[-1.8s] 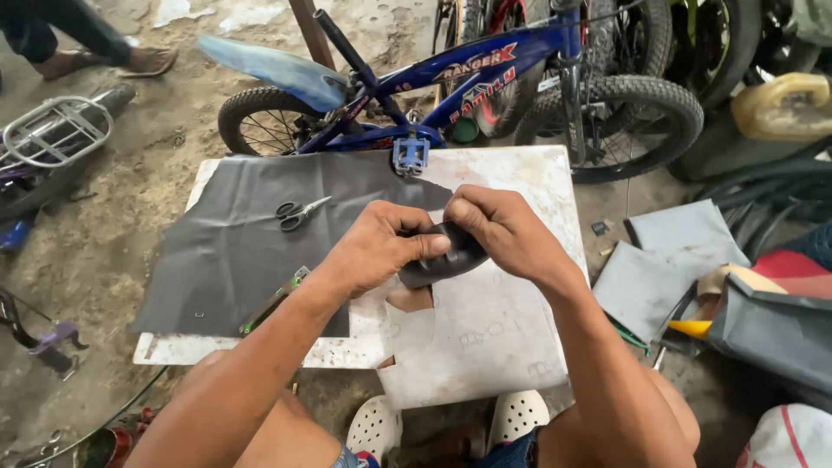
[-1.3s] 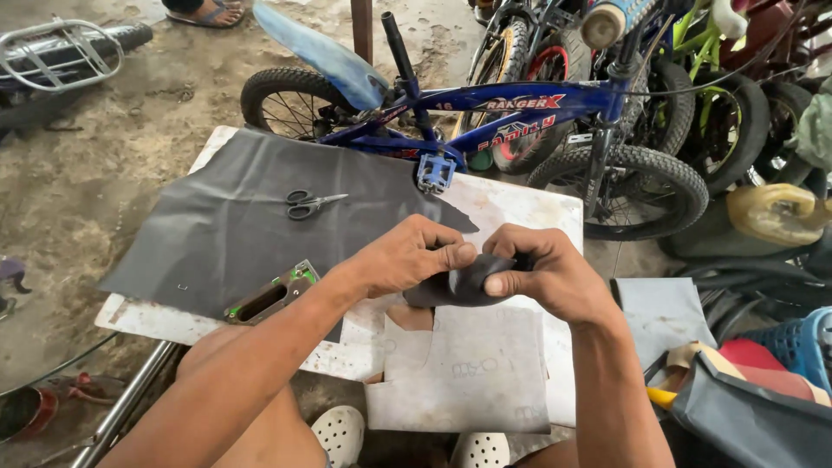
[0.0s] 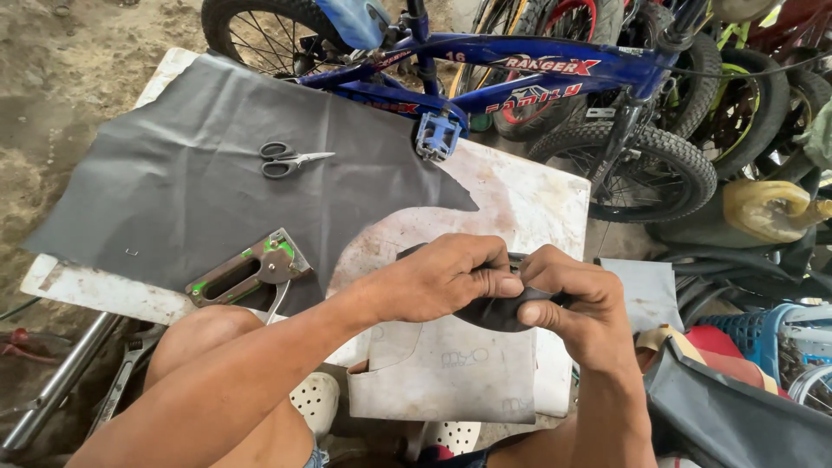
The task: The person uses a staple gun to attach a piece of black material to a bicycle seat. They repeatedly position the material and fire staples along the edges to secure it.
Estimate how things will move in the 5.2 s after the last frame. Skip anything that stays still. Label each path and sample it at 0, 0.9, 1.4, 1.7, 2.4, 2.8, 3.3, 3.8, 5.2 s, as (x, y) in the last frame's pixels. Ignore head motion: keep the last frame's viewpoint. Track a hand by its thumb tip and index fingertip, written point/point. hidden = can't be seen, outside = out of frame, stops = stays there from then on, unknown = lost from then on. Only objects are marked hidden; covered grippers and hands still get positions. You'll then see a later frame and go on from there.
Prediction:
bicycle seat with black cover: (484, 296) (490, 301) (499, 300) (497, 308) (494, 316) (502, 307) (491, 272) (475, 250) (498, 250)
metal and green staple gun: (251, 272) (251, 272) (251, 272) (251, 272) (251, 272) (251, 272) (251, 272) (282, 251) (434, 346)
left hand: (517, 287)/(496, 287) (500, 321)/(482, 316) (511, 287)/(491, 285) (505, 291)/(483, 288) (499, 348)/(483, 342) (500, 367)/(500, 358) (459, 298)/(461, 279) (303, 313)/(272, 265) (437, 379)/(409, 362)
right hand: (521, 319)/(526, 307) (505, 355)/(507, 321) (513, 299)/(515, 305) (503, 300)/(514, 311) (500, 360)/(512, 354) (496, 370)/(523, 357) (468, 309)/(484, 305) (456, 312)/(469, 309) (456, 312)/(472, 317)

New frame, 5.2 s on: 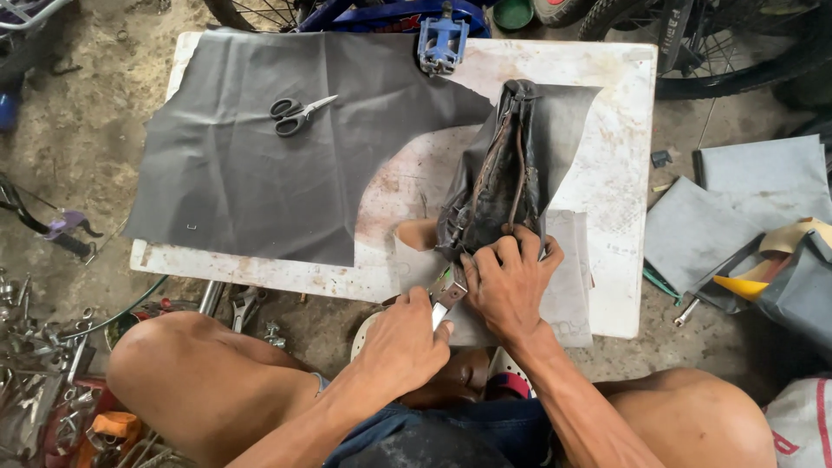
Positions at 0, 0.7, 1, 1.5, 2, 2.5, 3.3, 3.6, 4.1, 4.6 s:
bicycle seat with black cover: (499, 179) (501, 181) (499, 179) (498, 176) (501, 176) (505, 186) (527, 232) (534, 233) (537, 235) (526, 231)
metal and green staple gun: (442, 294) (438, 292) (434, 288) (423, 288) (334, 231) (350, 223) (341, 239) stops
left hand: (446, 327)/(420, 313) (452, 313)/(420, 306) (453, 305)/(417, 300) (447, 308)/(422, 292) (362, 251)/(324, 243) (378, 248)/(358, 226) (518, 304)/(543, 297) (534, 308)/(547, 297) (544, 305)/(542, 292) (545, 289)/(541, 283)
right hand: (462, 257)/(479, 259) (467, 259)/(480, 256) (475, 262)/(476, 253) (471, 239)/(478, 237) (498, 254)/(496, 246) (451, 273)/(473, 244) (552, 319)/(564, 294) (537, 324)/(564, 290) (553, 311)/(572, 300) (561, 309)/(568, 297)

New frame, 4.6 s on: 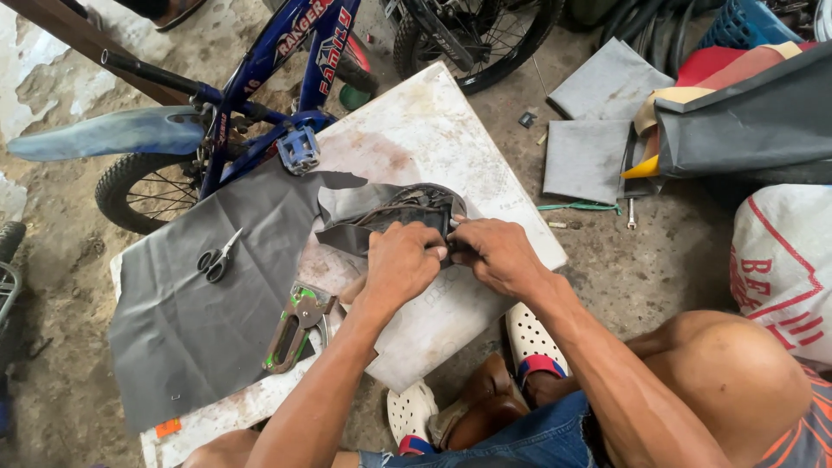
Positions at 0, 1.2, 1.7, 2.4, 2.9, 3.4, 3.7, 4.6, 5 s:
bicycle seat with black cover: (398, 221) (395, 231) (394, 230) (377, 218) (371, 223) (375, 219) (378, 217) (401, 204) (409, 202)
metal and green staple gun: (299, 328) (299, 328) (299, 328) (299, 328) (299, 328) (299, 328) (299, 328) (299, 313) (421, 323)
left hand: (441, 251)/(440, 250) (433, 268)/(430, 270) (423, 269)/(427, 246) (407, 279)/(409, 266) (405, 280)/(406, 274) (402, 278)/(403, 271) (397, 274)/(405, 266) (297, 335)/(282, 324) (417, 343)/(402, 342)
right hand: (461, 258)/(458, 246) (450, 270)/(454, 260) (448, 259)/(452, 250) (428, 255)/(427, 247) (437, 257)/(390, 219) (427, 261)/(414, 159) (422, 255)/(414, 172) (426, 265)/(453, 188) (428, 268)/(464, 195)

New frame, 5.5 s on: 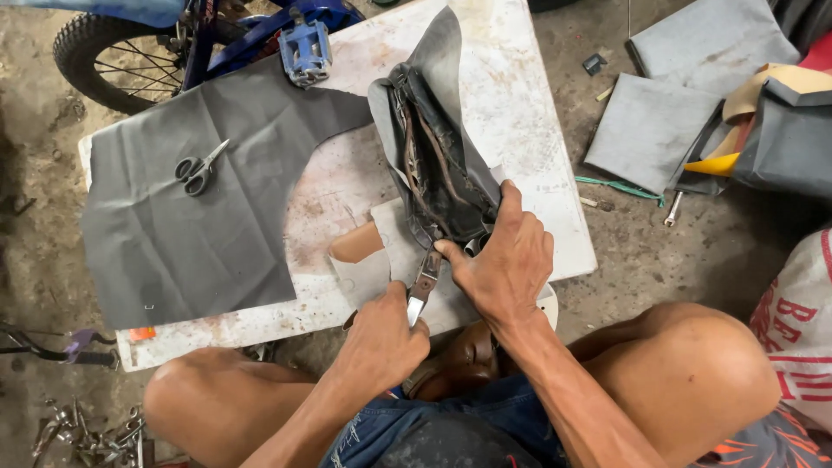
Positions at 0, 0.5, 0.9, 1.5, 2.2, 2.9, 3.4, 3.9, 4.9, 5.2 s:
bicycle seat with black cover: (442, 162) (437, 160) (435, 160) (431, 171) (425, 174) (427, 182) (425, 187) (444, 185) (465, 197) (463, 194)
metal and green staple gun: (421, 289) (422, 286) (424, 280) (420, 278) (425, 276) (424, 283) (423, 287) (411, 294) (258, 306) (258, 306)
left hand: (415, 320)/(399, 309) (426, 312)/(405, 301) (431, 305)/(408, 294) (428, 306)/(408, 292) (425, 300)/(407, 291) (417, 306)/(409, 299) (413, 308)/(410, 301) (414, 329)/(400, 310) (426, 287)/(444, 267) (421, 282)/(439, 276)
right hand: (439, 247)/(512, 180) (440, 245)/(511, 183) (452, 235)/(510, 186) (469, 255)/(476, 209) (479, 269)/(475, 217) (482, 282)/(478, 222) (480, 281)/(474, 223) (475, 266)/(487, 226) (490, 263)/(488, 212) (488, 261)/(485, 215)

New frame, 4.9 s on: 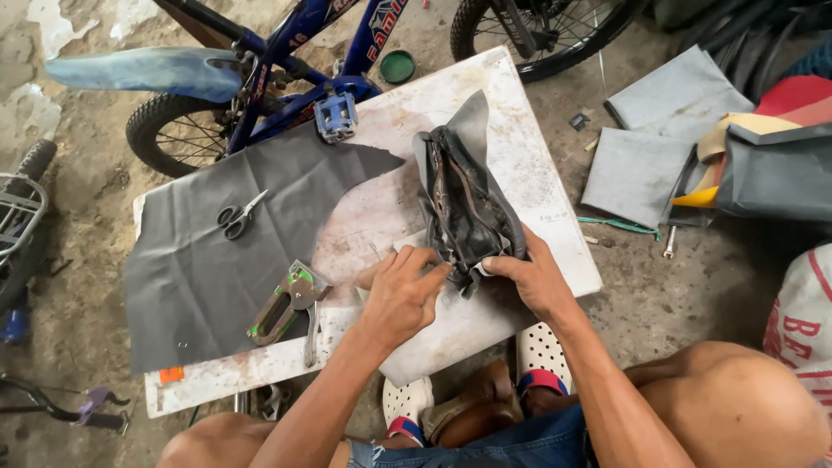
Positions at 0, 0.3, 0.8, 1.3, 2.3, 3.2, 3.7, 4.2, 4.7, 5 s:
bicycle seat with black cover: (464, 208) (462, 208) (463, 217) (433, 258) (431, 266) (423, 234) (419, 229) (411, 228) stops
left hand: (434, 287)/(449, 267) (430, 286)/(445, 279) (176, 234)/(190, 237) (440, 328)/(460, 321) (448, 316)/(443, 312) (435, 304)/(441, 287) (434, 283)/(434, 272) (435, 284)/(433, 273) (406, 268)/(410, 259) (386, 271)/(389, 271)
right hand: (489, 262)/(484, 224) (487, 263)/(482, 228) (485, 262)/(481, 240) (481, 268)/(465, 261) (473, 264)/(463, 269) (467, 269)/(454, 243) (468, 261)/(473, 206) (439, 309)/(449, 268) (430, 303)/(444, 276) (435, 305)/(442, 282)

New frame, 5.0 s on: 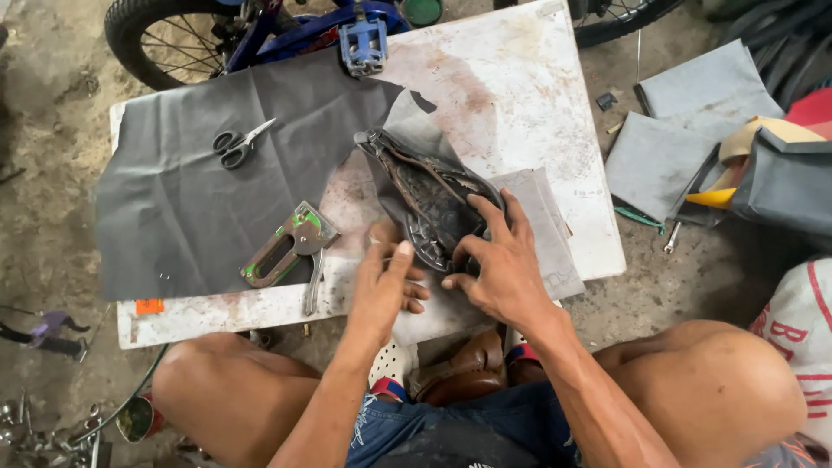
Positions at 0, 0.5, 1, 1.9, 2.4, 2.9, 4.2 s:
bicycle seat with black cover: (432, 202) (426, 193) (424, 182) (432, 162) (429, 162) (433, 166) (444, 173)
metal and green staple gun: (290, 246) (290, 246) (290, 246) (290, 246) (290, 246) (290, 246) (411, 291)
left hand: (400, 244)/(399, 244) (425, 235)/(418, 244) (421, 242)/(410, 238) (418, 225)/(410, 222) (416, 227)/(409, 215) (414, 235)/(396, 227) (412, 317)/(390, 310)
right hand: (449, 288)/(460, 265) (452, 269)/(458, 258) (453, 257)/(460, 251) (446, 255)/(443, 234) (440, 238)/(438, 189) (438, 245)/(486, 158) (437, 252)/(490, 168)

